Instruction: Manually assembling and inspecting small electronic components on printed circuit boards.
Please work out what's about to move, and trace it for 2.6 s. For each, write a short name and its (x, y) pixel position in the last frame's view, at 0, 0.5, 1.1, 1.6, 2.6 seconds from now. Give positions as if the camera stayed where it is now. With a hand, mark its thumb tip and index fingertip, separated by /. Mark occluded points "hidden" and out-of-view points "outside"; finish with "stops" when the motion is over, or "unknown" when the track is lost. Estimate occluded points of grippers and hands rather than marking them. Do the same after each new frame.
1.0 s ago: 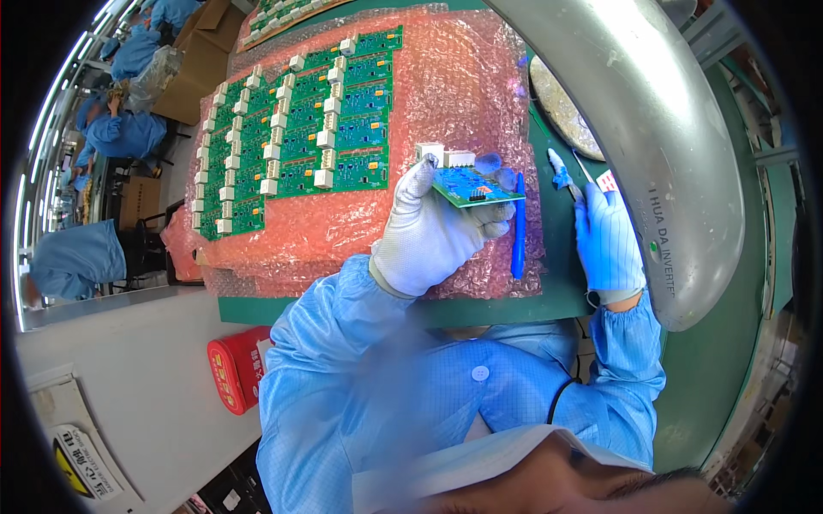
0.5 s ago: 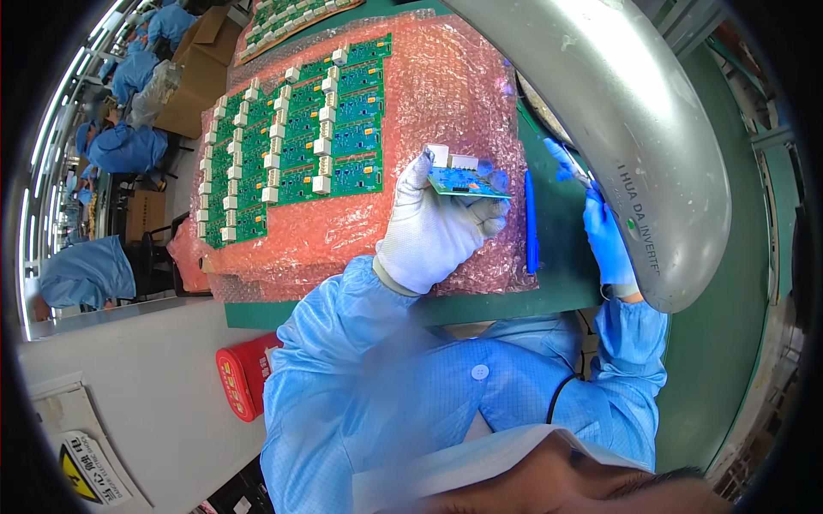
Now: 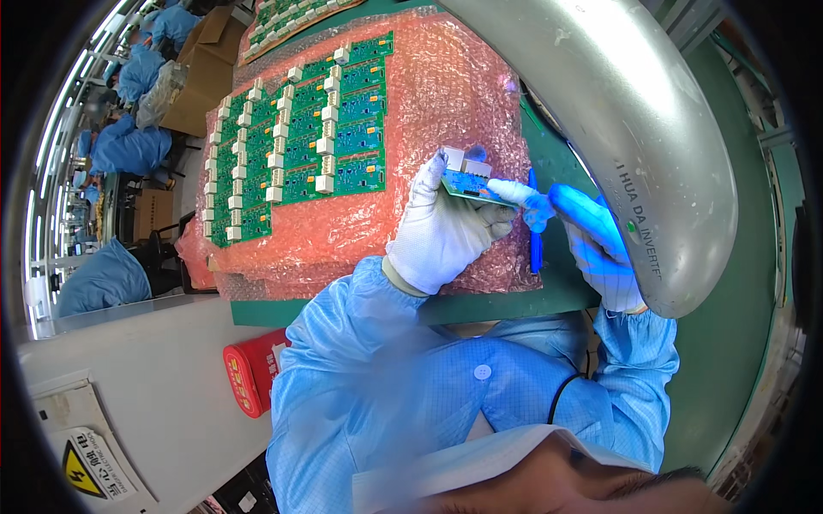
metal tool with cloth-wrapped tip: (532, 203) (524, 206) (525, 211) (533, 188) (574, 213)
left hand: (427, 155)/(456, 162) (430, 154)/(477, 160) (433, 156)/(483, 165) (438, 155)/(473, 165) (420, 154)/(464, 157)
right hand: (581, 222)/(560, 172) (563, 220)/(559, 165) (566, 228)/(555, 183) (571, 215)/(559, 174) (608, 216)/(618, 186)

